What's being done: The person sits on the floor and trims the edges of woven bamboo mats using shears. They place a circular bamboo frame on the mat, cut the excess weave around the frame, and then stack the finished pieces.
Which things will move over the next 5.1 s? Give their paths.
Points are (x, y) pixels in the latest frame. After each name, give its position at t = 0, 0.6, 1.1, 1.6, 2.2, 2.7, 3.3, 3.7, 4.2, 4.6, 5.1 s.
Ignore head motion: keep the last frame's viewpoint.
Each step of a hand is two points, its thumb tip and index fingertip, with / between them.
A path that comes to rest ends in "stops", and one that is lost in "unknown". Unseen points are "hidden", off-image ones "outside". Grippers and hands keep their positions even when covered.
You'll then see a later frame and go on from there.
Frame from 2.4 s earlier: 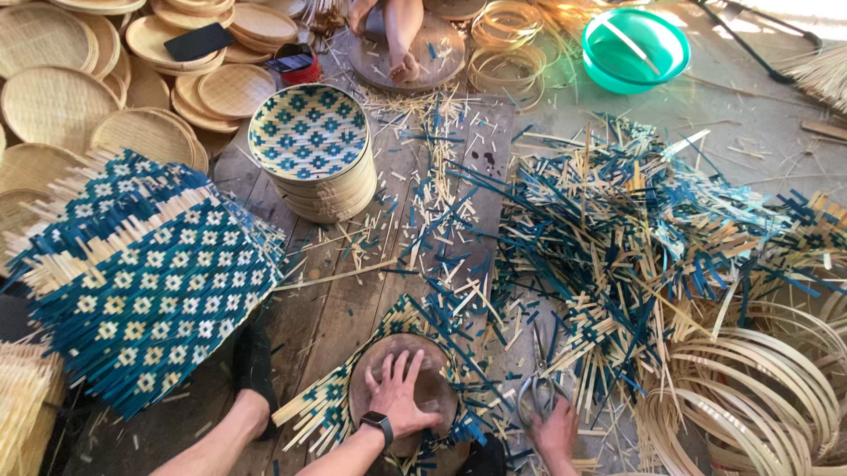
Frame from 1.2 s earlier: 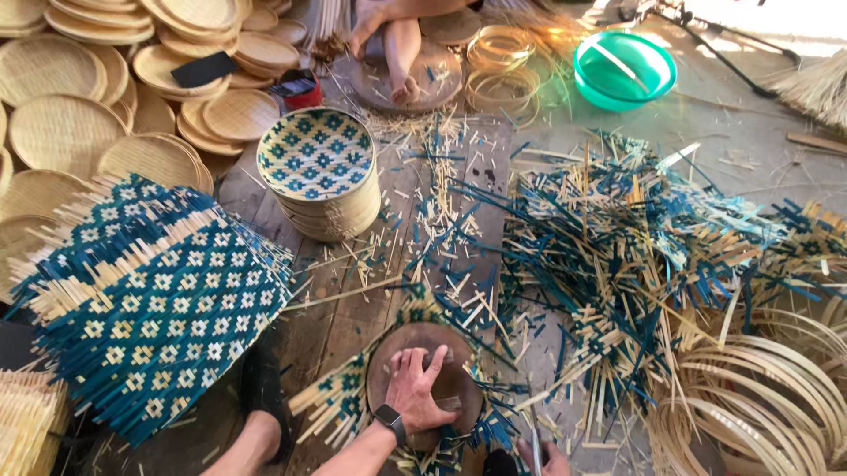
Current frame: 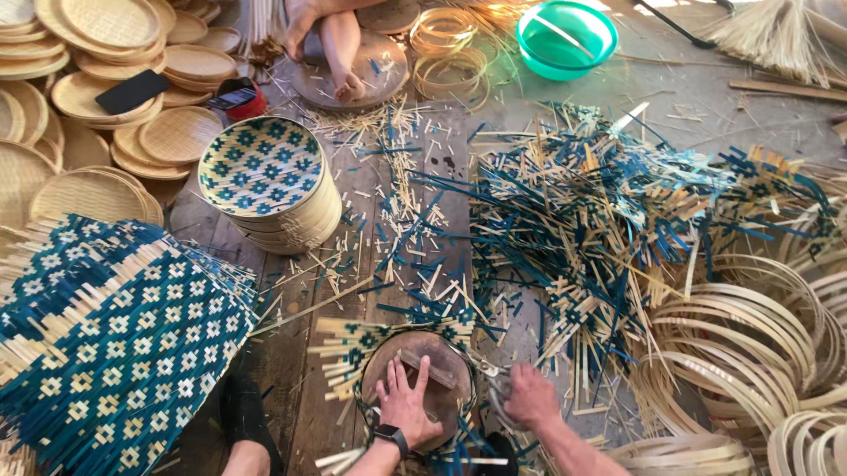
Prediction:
metal shears: (491, 374) (489, 370) (476, 365) (477, 363) (460, 358) (466, 361) (478, 364) (475, 362) (488, 373) hidden hidden
round blue-patterned woven tray: (408, 387) (418, 388) (415, 388) (416, 381) (408, 383) (410, 386) (415, 392) (412, 388) (418, 396) (415, 394) (412, 405)
round wooden mold disc: (416, 390) (422, 393) (419, 393) (418, 391) (408, 391) (411, 393) (416, 396) (413, 393) (417, 399) (414, 400) (413, 409)
bunch of blue and tan weave offcuts: hidden hidden hidden hidden hidden hidden hidden hidden (471, 337) (480, 352) (509, 377)
left hand: (443, 426)/(423, 355) (434, 437)/(432, 361) (422, 442)/(433, 366) (412, 444)/(432, 375) (440, 408)/(413, 362) (436, 420)/(428, 360) (427, 427)/(441, 369) (435, 415)/(410, 351) (432, 429)/(421, 356) (420, 435)/(425, 365) (444, 441)/(407, 379)
right hand: (501, 391)/(514, 374) (503, 384)/(514, 366) (497, 389)/(508, 364) (488, 385)/(508, 366) (482, 388)/(500, 360) (485, 382)/(501, 353) (498, 382)/(500, 362) (490, 380)/(500, 354) (499, 382)/(508, 365) (507, 397)/(518, 385) (509, 409)/(508, 394)

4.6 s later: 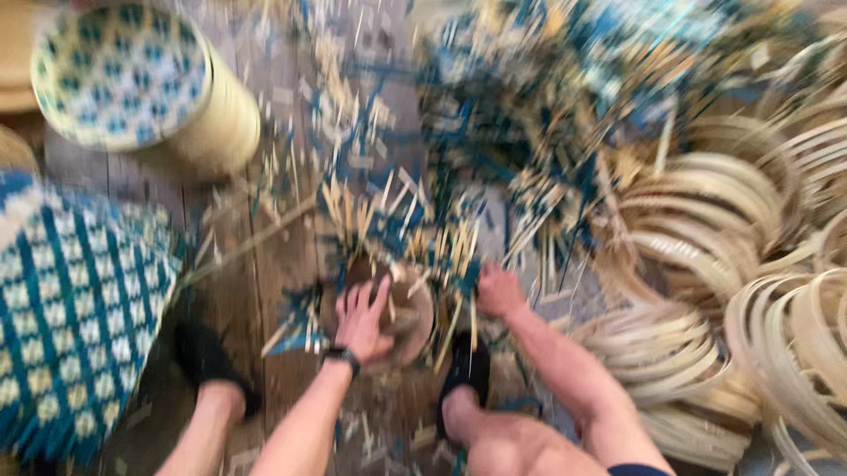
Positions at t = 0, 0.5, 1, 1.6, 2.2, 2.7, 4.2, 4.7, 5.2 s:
metal shears: hidden hidden hidden hidden (450, 289) hidden (435, 294) (496, 192) (509, 238)
round blue-patterned woven tray: (379, 307) (376, 319) (381, 326) (381, 329) (378, 332) (377, 333) (377, 344) (380, 343) (386, 341)
round wooden mold disc: (379, 313) (378, 323) (382, 326) (383, 332) (378, 333) (377, 334) (377, 344) (380, 343) (386, 341)
bunch of blue and tan weave offcuts: (443, 254) (474, 276) (487, 274) (482, 262) (444, 253) (455, 277) (464, 293) (528, 172) hidden
left hand: (388, 343)/(385, 279) (412, 347)/(368, 296) (410, 353)/(384, 297) (405, 368)/(402, 303) (418, 345)/(377, 295) (407, 364)/(395, 304) (399, 379)/(422, 352) (408, 375)/(421, 350) (407, 371)/(422, 347)
right hand: (472, 294)/(482, 281) (474, 305)/(472, 291) (472, 292)/(467, 279) (463, 300)/(468, 287) (462, 294)/(472, 282) (464, 291)/(470, 283) (461, 295)/(463, 285) (520, 223)/(529, 230) (511, 253)/(528, 261)

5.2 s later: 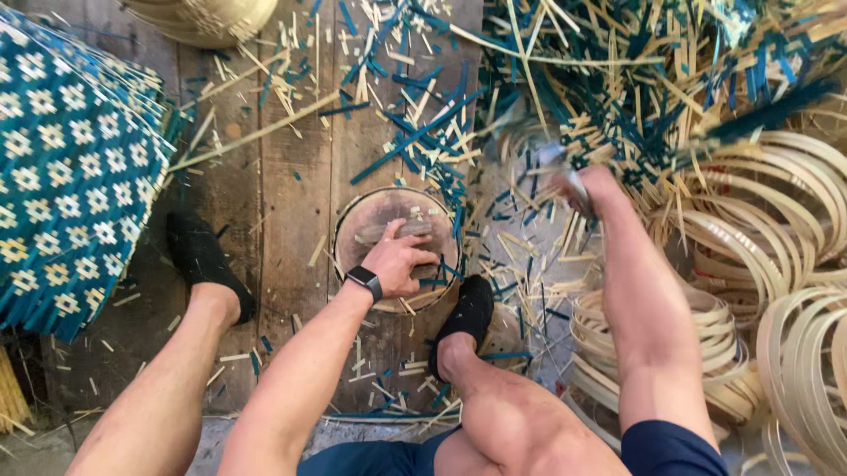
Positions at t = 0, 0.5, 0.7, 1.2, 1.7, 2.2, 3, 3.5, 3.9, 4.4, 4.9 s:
metal shears: (556, 161) (477, 175) (507, 179) (510, 198) stops
round blue-patterned woven tray: (396, 249) (393, 256) (392, 256) (386, 255) (381, 248) (389, 216) (396, 210) (408, 196) (361, 193) (289, 163) (391, 196)
round wooden mold disc: (396, 249) (391, 257) (392, 256) (388, 254) (383, 247) (391, 212) (398, 205) (417, 215) (439, 225) (402, 201) (400, 201)
left hand: (413, 283)/(433, 262) (414, 265)/(418, 245) (383, 209)/(379, 188) (411, 200)/(406, 193) (348, 192)/(343, 197) (331, 207)/(317, 200) (341, 228)/(338, 226) (396, 258)/(360, 218) (316, 190)/(311, 173) (181, 194)/(211, 185) (352, 259)/(343, 236)
right hand: (548, 178)/(562, 191) (464, 190)/(483, 198) (504, 205)/(524, 200) (439, 241)/(443, 240) (441, 245)/(448, 247) (448, 220)/(450, 217) (498, 198)/(488, 202) (425, 204)/(412, 201) (481, 233)/(451, 207) (461, 224)/(427, 217) (489, 232)/(486, 225)

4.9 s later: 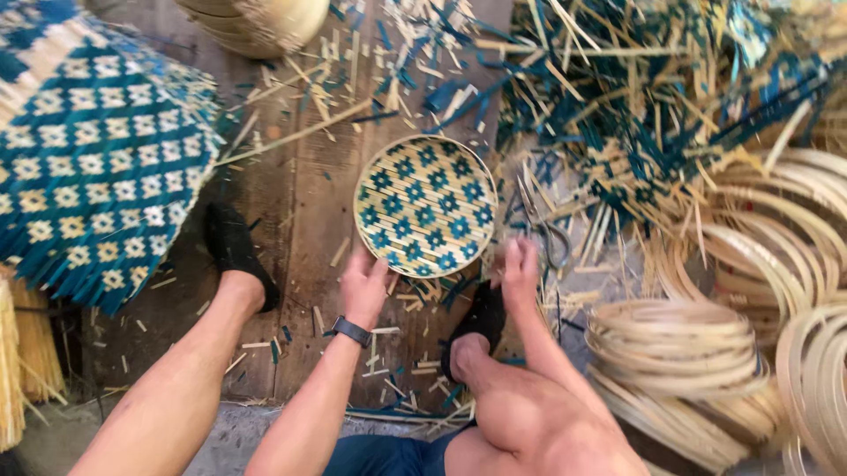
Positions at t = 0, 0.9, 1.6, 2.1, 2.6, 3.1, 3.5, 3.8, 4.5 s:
round blue-patterned woven tray: (425, 206) outside outside outside outside stops
square blue-patterned woven mat: (95, 165) (95, 165) (95, 165) (95, 165) (55, 135) (309, 193) (422, 211) (418, 203) (410, 193)
left hand: (385, 261)/(378, 240) outside outside outside (148, 216)/(135, 189) (329, 298)/(333, 259) (420, 297)/(418, 256) (404, 253)/(370, 203) (406, 285)/(433, 228)
right hand: (513, 247)/(511, 241) (516, 272)/(516, 266) (493, 279)/(493, 274) (484, 279)/(484, 277) (474, 275)/(474, 273) (525, 233)/(494, 237) (489, 238)/(490, 227) (480, 241)/(484, 233) (764, 268)/(791, 266)

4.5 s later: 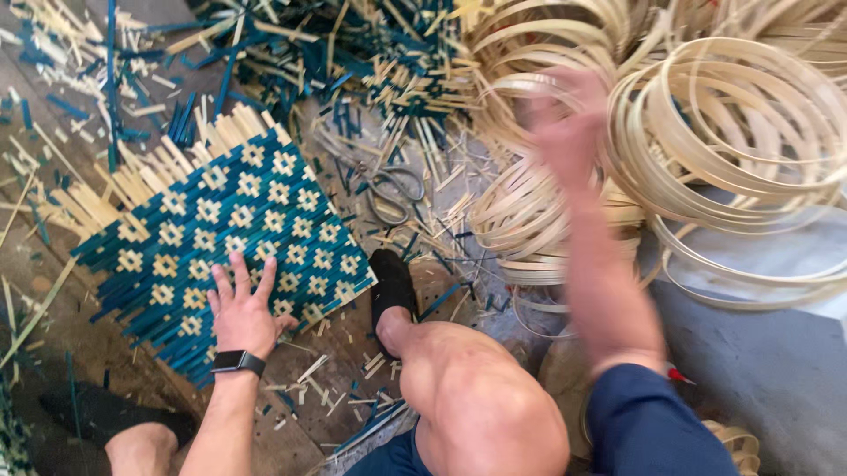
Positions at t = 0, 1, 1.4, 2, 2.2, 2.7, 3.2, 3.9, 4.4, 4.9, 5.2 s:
square blue-patterned woven mat: (225, 245) (211, 233) stops
thin bamboo hoop: hidden (759, 114) (174, 306) (181, 294) (207, 324) (163, 293) (214, 311) (176, 275) (182, 218) (235, 221) (237, 217)
left hand: (295, 324)/(272, 258) (208, 277)/(159, 245) outside outside/(15, 379) outside/(35, 368) outside/(8, 367) (24, 312)/(75, 340) outside/(47, 334) (98, 285)/(84, 271) (181, 266)/(168, 263) (181, 262)/(172, 265)
right hand: (535, 88)/(549, 72) (810, 83)/(809, 77) (343, 369)/(291, 313) (162, 93)/(224, 154) (171, 157)/(203, 203) (183, 133)/(192, 170) (181, 162)/(201, 204) (230, 124)/(266, 169) (250, 146)/(251, 132) (298, 185)/(291, 167) (302, 184)/(299, 170)

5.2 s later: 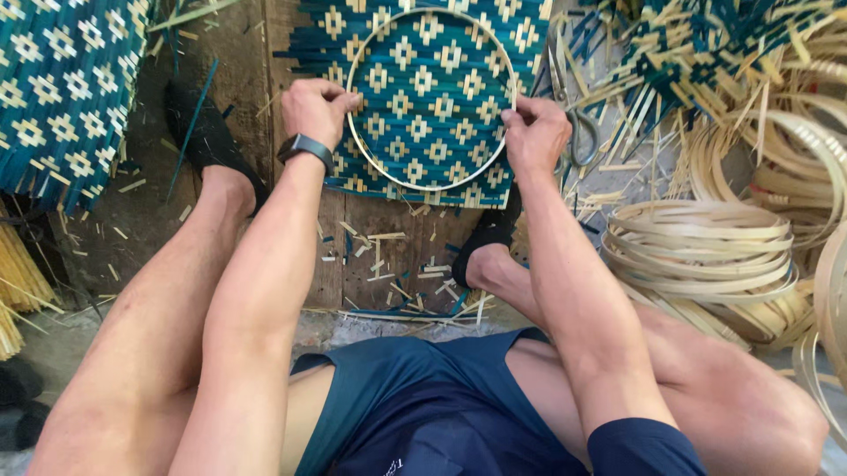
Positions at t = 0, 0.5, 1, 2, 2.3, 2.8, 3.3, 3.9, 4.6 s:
square blue-patterned woven mat: (423, 95) (423, 95) (423, 95) (422, 64) (416, 58) (423, 81) (427, 95) (421, 99) (414, 112)
thin bamboo hoop: (431, 99) (434, 102) (431, 108) (438, 98) (427, 102) (426, 112) (429, 121) (425, 119) (422, 126)
left hand: (355, 101)/(345, 97) (361, 107)/(348, 99) (357, 113)/(347, 100) (424, 21)/(419, 22) (424, 19)/(419, 18) (420, 25)/(403, 46) (424, 29)/(410, 43) (409, 34)/(384, 21) (348, 62)/(354, 92)
right hand: (509, 116)/(518, 101) (511, 111)/(520, 98) (508, 112)/(513, 97) (406, 180)/(388, 140) (441, 84)/(446, 39) (459, 36)/(467, 32) (469, 39)/(484, 57) (419, 7)/(421, 9) (366, 38)/(401, 50)

